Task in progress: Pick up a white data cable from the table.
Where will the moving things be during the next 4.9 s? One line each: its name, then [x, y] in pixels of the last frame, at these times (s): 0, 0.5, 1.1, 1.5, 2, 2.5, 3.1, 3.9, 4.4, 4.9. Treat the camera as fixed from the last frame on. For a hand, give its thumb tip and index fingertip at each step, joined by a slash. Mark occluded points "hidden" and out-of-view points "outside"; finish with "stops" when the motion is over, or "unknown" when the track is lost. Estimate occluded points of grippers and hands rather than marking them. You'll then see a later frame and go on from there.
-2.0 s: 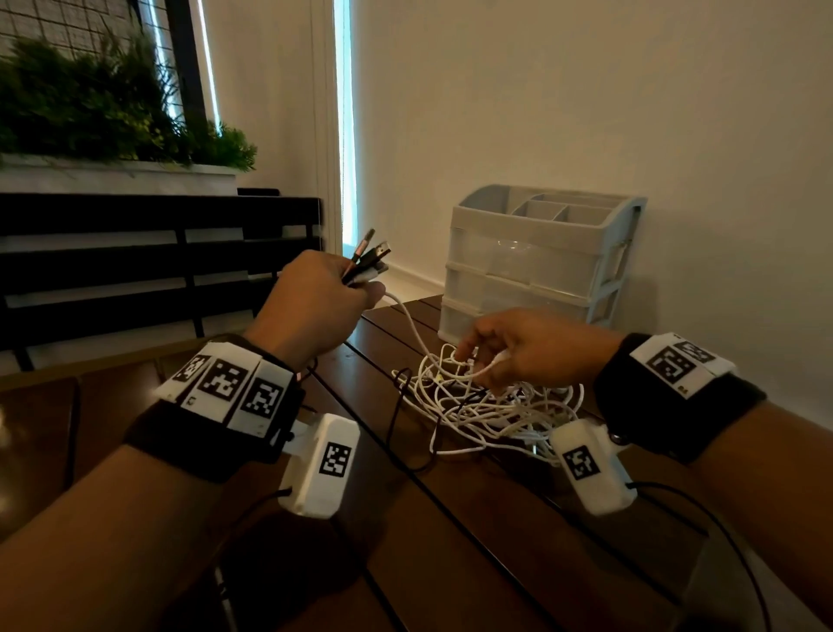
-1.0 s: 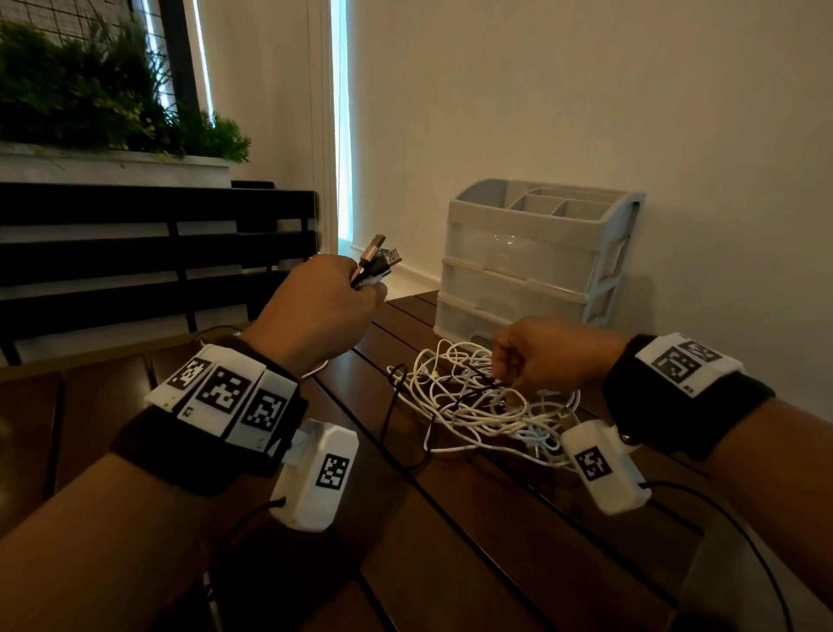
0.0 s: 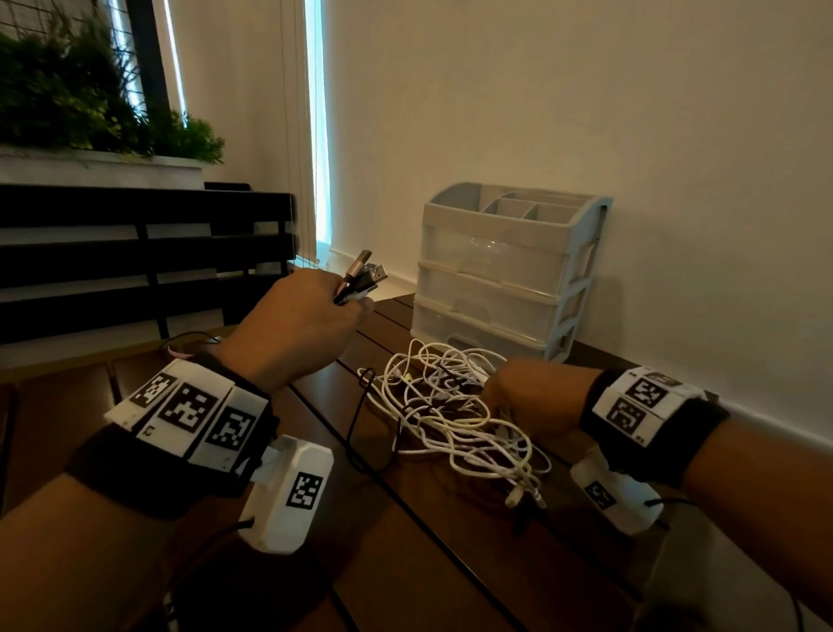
bunch of mixed USB cables: [358, 280] [366, 285] [369, 281] [379, 286] [338, 254] [306, 224] [404, 315] [352, 283] [349, 257] [346, 265]
tangled pile of white cables: [453, 410] [457, 409] [440, 406] [430, 407] [426, 416] [471, 406] [458, 416] [461, 403] [467, 400] [474, 399]
white data cable: hidden [488, 367] [418, 307] [398, 312] [386, 336] [388, 317] [417, 333] [419, 312] [384, 361] [405, 299]
left hand: [368, 289]/[353, 320] [381, 296]/[355, 337] [392, 292]/[400, 328] [400, 304]/[406, 325] [360, 262]/[361, 296] [334, 229]/[322, 258] [427, 336]/[415, 350] [347, 305]/[339, 314] [357, 269]/[348, 260] [344, 279]/[337, 307]
right hand: [499, 424]/[484, 430] [481, 365]/[482, 373] [415, 318]/[420, 325] [402, 320]/[416, 312] [402, 361]/[405, 358] [451, 322]/[457, 317] [416, 330]/[435, 326] [466, 336]/[471, 337] [440, 311]/[443, 316] [451, 316]/[457, 324]

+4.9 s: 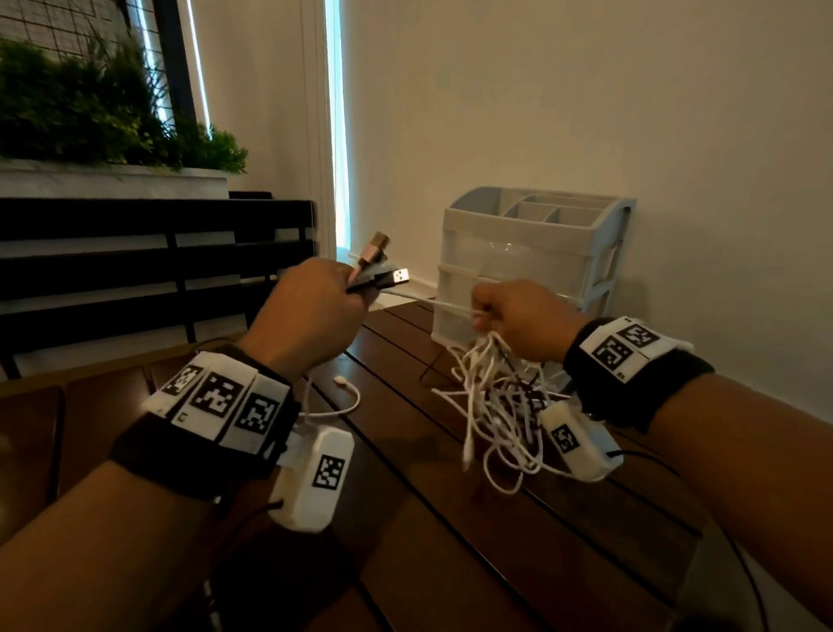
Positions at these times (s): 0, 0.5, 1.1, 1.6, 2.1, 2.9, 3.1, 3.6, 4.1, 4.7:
bunch of mixed USB cables: [374, 270] [403, 284] [400, 288] [367, 227] [389, 272] [397, 273] [387, 272] [360, 252] [343, 271] [429, 328]
tangled pile of white cables: [500, 401] [478, 402] [469, 389] [472, 379] [480, 403] [481, 382] [477, 386] [482, 388] [483, 391] [478, 409]
white data cable: [429, 302] [420, 323] [437, 316] [421, 278] [426, 312] [446, 302] [430, 311] [415, 295] [408, 308] [293, 300]
left hand: [371, 284]/[365, 311] [405, 298]/[397, 323] [402, 298]/[393, 325] [378, 240]/[377, 272] [379, 291]/[382, 309] [403, 273]/[382, 291] [387, 271]/[375, 281] [359, 254]/[345, 262] [327, 283]/[325, 281] [416, 331]/[419, 334]
right hand: [475, 319]/[481, 327] [437, 326]/[434, 329] [450, 326]/[459, 332] [454, 316]/[478, 325] [461, 330]/[456, 337] [450, 316]/[474, 322] [455, 337]/[477, 345] [455, 315]/[478, 330] [466, 336]/[477, 332] [437, 364]/[430, 349]

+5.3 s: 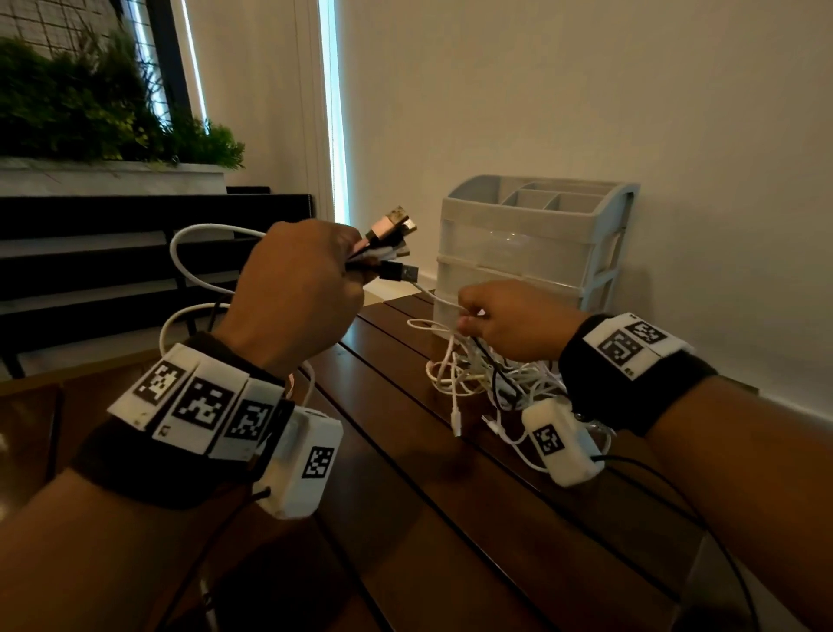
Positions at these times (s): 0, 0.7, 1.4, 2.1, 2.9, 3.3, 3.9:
bunch of mixed USB cables: [380, 250] [320, 240] [323, 249] [368, 248] [383, 250] [389, 258] [404, 274]
tangled pile of white cables: [492, 378] [495, 393] [491, 395] [475, 392] [468, 383] [464, 380] [493, 390]
white data cable: [436, 297] [415, 255] [143, 254] hidden hidden hidden hidden
left hand: [368, 254]/[376, 236] [316, 249]/[310, 253] [309, 270]/[303, 269] [387, 262]/[378, 303] [395, 265]/[380, 308] [399, 270]/[384, 311] [422, 290]/[404, 331]
right hand: [455, 317]/[470, 328] [493, 264]/[490, 279] [508, 330]/[504, 329] [501, 424]/[528, 435] [504, 405]/[498, 403] [497, 388]/[475, 371] [495, 340]/[490, 341]

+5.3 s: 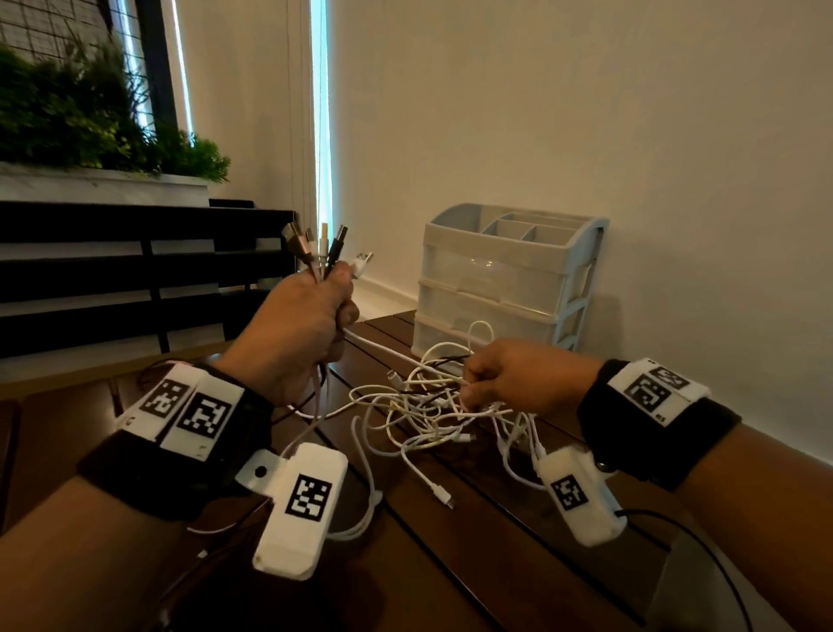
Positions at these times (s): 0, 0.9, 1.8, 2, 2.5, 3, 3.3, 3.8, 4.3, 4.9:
bunch of mixed USB cables: [320, 255] [277, 182] [220, 118] [223, 118] [221, 133] [211, 123] [216, 103] [236, 114] [257, 128] [250, 158]
tangled pile of white cables: [436, 404] [467, 404] [453, 415] [444, 439] [454, 394] [408, 446] stops
white data cable: [397, 354] [396, 297] [336, 329] [336, 335] [355, 289] [311, 319] [317, 312] [315, 311] [333, 334] [322, 342]
left hand: [350, 261]/[349, 289] [302, 183]/[308, 225] [260, 108]/[256, 191] [259, 124]/[248, 191] [284, 157]/[272, 154] [267, 124]/[273, 179] [282, 103]/[272, 171] [303, 125]/[287, 188] [324, 140]/[309, 205] [301, 165]/[295, 203]
right hand: [458, 397]/[466, 402] [467, 313]/[476, 326] [486, 340]/[486, 342] [391, 396]/[368, 341] [462, 320]/[466, 321] [340, 428]/[348, 407] [345, 394]/[361, 402] [353, 418]/[295, 374] [392, 379]/[386, 381] [423, 405]/[409, 377]

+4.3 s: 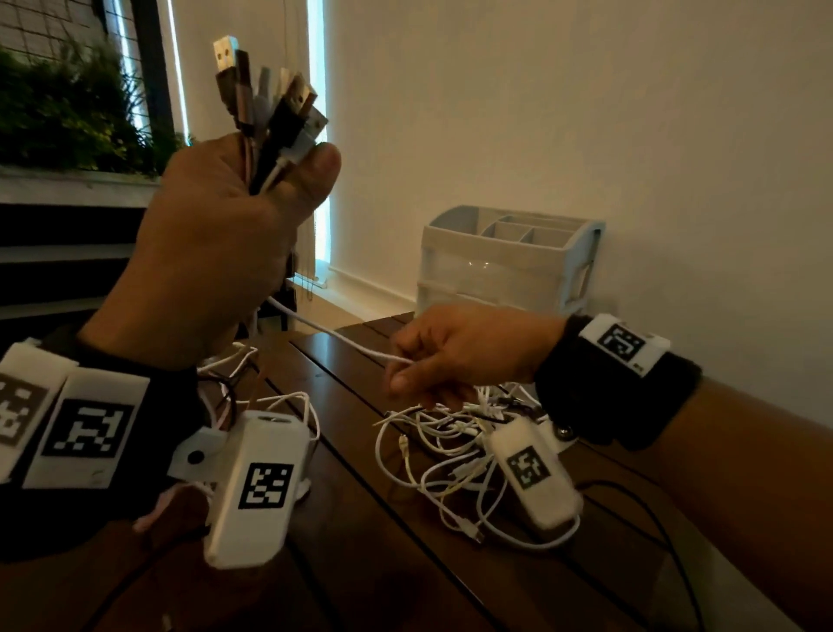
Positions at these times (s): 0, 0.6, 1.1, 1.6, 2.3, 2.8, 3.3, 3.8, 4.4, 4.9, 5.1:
bunch of mixed USB cables: [265, 130] [256, 160] [403, 277] [417, 334] [365, 284] [329, 256] [415, 301] [364, 312] [252, 251] [420, 362] [422, 368]
tangled pile of white cables: [449, 453] [449, 453] [442, 448] [440, 447] [472, 436] [502, 416] [493, 435] [499, 437] [505, 443] [497, 450] [493, 453]
white data cable: [338, 336] [327, 344] [443, 348] [413, 362] [427, 333] [425, 322] [426, 379] [422, 376] [370, 366] [417, 464] [384, 457]
left hand: [332, 143]/[317, 207] [306, 167]/[300, 205] [435, 306]/[420, 326] [425, 371]/[402, 364] [378, 312]/[369, 331] [360, 297]/[335, 307] [427, 311]/[423, 351] [402, 325]/[357, 362] [287, 263]/[254, 289] [457, 406]/[421, 405] [448, 417]/[417, 408]
right hand: [396, 381]/[390, 383] [426, 407]/[412, 379] [411, 365]/[420, 367] [427, 357]/[433, 368] [460, 381]/[455, 355] [499, 352]/[498, 356] [453, 372]/[464, 371] [474, 362]/[474, 378] [485, 390]/[494, 384] [455, 383]/[454, 390] [449, 389]/[445, 393]

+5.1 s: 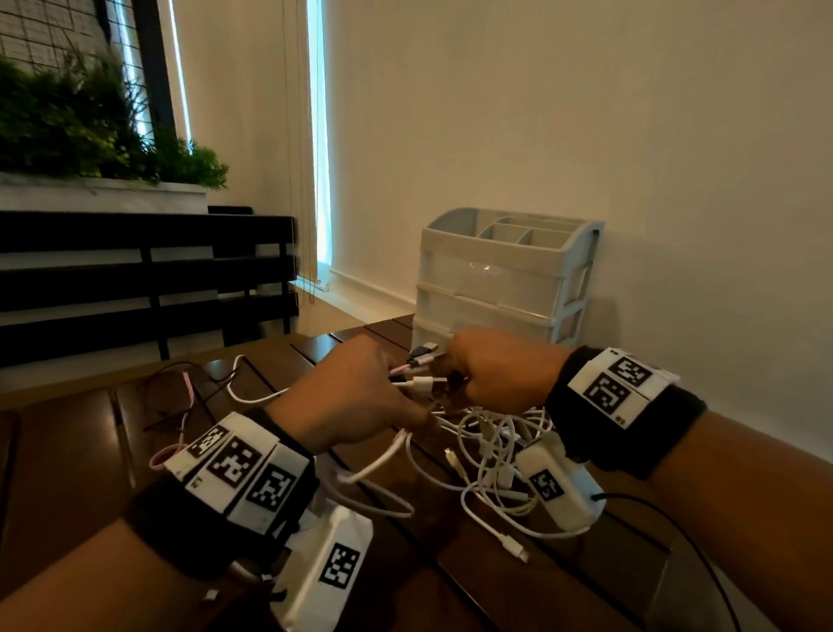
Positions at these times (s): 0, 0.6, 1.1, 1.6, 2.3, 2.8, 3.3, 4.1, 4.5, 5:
bunch of mixed USB cables: [416, 371] [338, 306] [339, 281] [298, 253] [273, 240] [276, 249] [331, 277] [374, 309] [385, 320] [300, 282]
tangled pile of white cables: [489, 456] [470, 440] [472, 442] [488, 437] [478, 444] [460, 464] [478, 463] [455, 453] [447, 454] [465, 451]
white data cable: [380, 461] [404, 344] [417, 326] [402, 318] [374, 283] [292, 410] [315, 416] hidden hidden hidden
white data cable: hidden hidden hidden [417, 448] [417, 448] [417, 448] [418, 417] [410, 335] [402, 330] [394, 380]
left hand: [443, 421]/[412, 412] [345, 340]/[333, 345] [356, 311]/[338, 328] [320, 275]/[307, 285] [285, 261]/[268, 268] [299, 268]/[272, 285] [357, 290]/[350, 326] [393, 327]/[375, 356] [405, 331]/[410, 357] [324, 272]/[338, 307]
right hand: [445, 392]/[441, 396] [457, 372]/[468, 361] [449, 371]/[455, 325] [504, 362]/[501, 369] [445, 324]/[454, 336] [426, 452]/[442, 452] [430, 424]/[443, 427] [405, 355]/[407, 358] [389, 368]/[393, 371] [432, 401]/[435, 403]

